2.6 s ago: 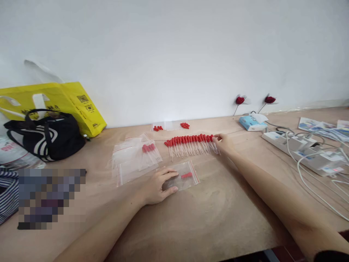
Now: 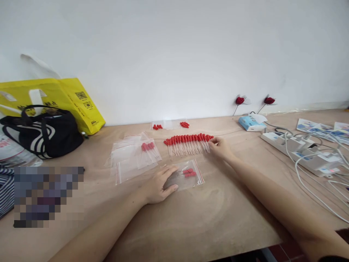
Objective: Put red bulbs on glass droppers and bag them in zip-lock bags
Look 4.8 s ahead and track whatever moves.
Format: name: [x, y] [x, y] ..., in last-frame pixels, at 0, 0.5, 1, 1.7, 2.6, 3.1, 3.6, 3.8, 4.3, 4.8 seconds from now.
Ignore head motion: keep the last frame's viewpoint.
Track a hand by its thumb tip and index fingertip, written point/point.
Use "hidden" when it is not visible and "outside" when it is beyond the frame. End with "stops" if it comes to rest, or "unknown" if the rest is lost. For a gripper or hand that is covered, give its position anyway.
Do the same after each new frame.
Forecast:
glass dropper with red bulb: hidden hidden hidden [233, 150] [207, 158] [207, 159] [188, 168] [184, 170] stops

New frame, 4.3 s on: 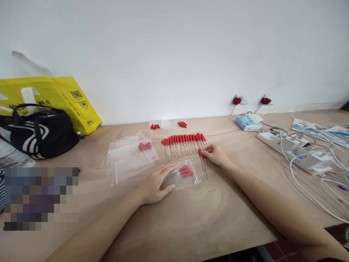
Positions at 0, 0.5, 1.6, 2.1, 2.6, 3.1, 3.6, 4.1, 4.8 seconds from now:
glass dropper with red bulb: [205, 162] [204, 156] [194, 177] [186, 176] [185, 178] hidden hidden hidden hidden
glass dropper with red bulb: hidden [213, 142] hidden [261, 181] [244, 177] [187, 166] [181, 169] hidden hidden
left hand: [173, 186]/[177, 168] [173, 186]/[178, 169] [173, 186]/[177, 168] [173, 185]/[177, 169] [173, 185]/[177, 169] [173, 186]/[177, 169] [173, 186]/[177, 169] [167, 192]/[175, 172] [168, 191]/[175, 171]
right hand: [202, 152]/[206, 151] [210, 146]/[209, 145] [202, 179]/[198, 177] [202, 174]/[205, 169] [233, 178]/[233, 178] [201, 165]/[198, 166] [196, 164]/[190, 165] [194, 167]/[188, 167] [185, 172]/[182, 161]

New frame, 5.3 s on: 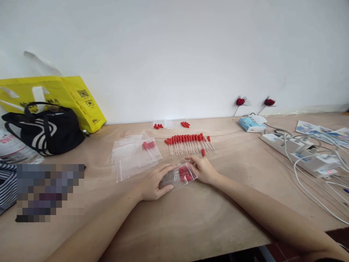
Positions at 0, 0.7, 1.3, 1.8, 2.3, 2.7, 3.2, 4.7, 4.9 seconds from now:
clear zip-lock bag: [180, 176] [180, 176] [166, 181] [147, 152] stops
clear zip-lock bag: [138, 164] [138, 164] [138, 164] [132, 172] [125, 181] [119, 188] [170, 194] [185, 179] [185, 178]
glass dropper with red bulb: [204, 155] [204, 155] [204, 155] [204, 155] [204, 155] [204, 155] [209, 155] [202, 161] [200, 163]
left hand: [171, 187]/[178, 168] [171, 188]/[177, 169] [169, 169]/[167, 166] [147, 145]/[136, 140] unknown
right hand: [188, 165]/[184, 161] [190, 167]/[185, 167] [192, 173]/[181, 164] [196, 170]/[189, 168] [200, 166]/[194, 165] [200, 167]/[194, 167] [202, 161]/[202, 160] [201, 155]/[204, 153] [197, 160]/[201, 159]

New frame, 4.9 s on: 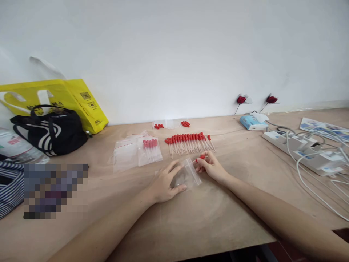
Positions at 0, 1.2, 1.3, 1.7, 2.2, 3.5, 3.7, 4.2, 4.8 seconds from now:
clear zip-lock bag: [184, 177] [186, 176] [187, 176] [186, 177] [187, 175] [185, 172] [183, 168] stops
glass dropper with red bulb: [196, 162] [184, 175] [184, 176] [183, 176] [183, 174] [184, 174] hidden hidden hidden
glass dropper with red bulb: [212, 143] [212, 143] [212, 143] [210, 141] [221, 148] [184, 169] [182, 165] hidden hidden
glass dropper with red bulb: hidden hidden hidden hidden hidden hidden hidden [207, 141] [206, 155]
left hand: [185, 187]/[184, 166] [178, 184]/[183, 174] [178, 184]/[183, 174] [177, 189]/[182, 175] [177, 187]/[182, 175] [175, 183]/[180, 168] [173, 176]/[178, 168] stops
right hand: [196, 159]/[201, 158] [199, 167]/[194, 167] [205, 154]/[203, 154] [208, 139]/[210, 139] [225, 140]/[225, 134] [198, 159]/[197, 163] [206, 140]/[207, 141] [201, 134]/[202, 136] [213, 142]/[215, 144]

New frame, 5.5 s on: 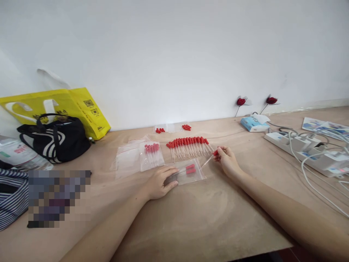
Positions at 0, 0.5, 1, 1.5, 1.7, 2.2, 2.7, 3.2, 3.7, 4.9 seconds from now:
glass dropper with red bulb: [209, 159] [192, 168] [187, 170] hidden hidden hidden hidden hidden hidden hidden
glass dropper with red bulb: hidden hidden hidden [211, 147] [218, 138] [209, 154] [190, 166] [186, 168] stops
glass dropper with red bulb: hidden hidden hidden hidden hidden hidden [205, 145] [205, 145] [208, 145] [205, 154]
right hand: [217, 147]/[219, 150] [198, 165]/[201, 165] [198, 165]/[199, 169] [206, 142]/[207, 139] [215, 137]/[213, 137] [210, 150]/[217, 149] [196, 163]/[197, 162] [196, 165]/[193, 167] [202, 140]/[204, 139] [213, 144]/[214, 146]

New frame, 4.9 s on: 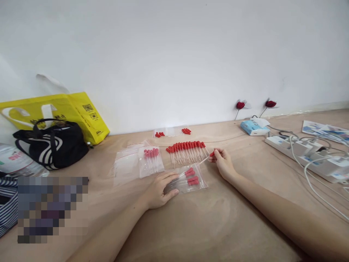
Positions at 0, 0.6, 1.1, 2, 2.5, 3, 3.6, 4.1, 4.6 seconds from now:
clear zip-lock bag: [188, 179] [187, 179] [187, 179] [187, 178] [186, 177] [187, 177] [186, 177] [195, 177] [226, 161]
glass dropper with red bulb: [206, 159] [200, 163] [193, 167] [186, 172] [185, 172] hidden hidden hidden hidden
left hand: [177, 191]/[181, 178] [177, 191]/[181, 178] [177, 191]/[182, 178] [177, 192]/[184, 178] [178, 191]/[184, 177] [177, 191]/[184, 178] [177, 191]/[184, 176] [170, 177]/[172, 170] [125, 167]/[117, 164]
right hand: [214, 149]/[215, 151] [209, 155]/[211, 156] [200, 161]/[203, 161] [192, 169]/[192, 167] [194, 169]/[193, 169] [195, 169]/[195, 170] [193, 172]/[200, 176] [205, 169]/[209, 167] [231, 149]/[227, 147]

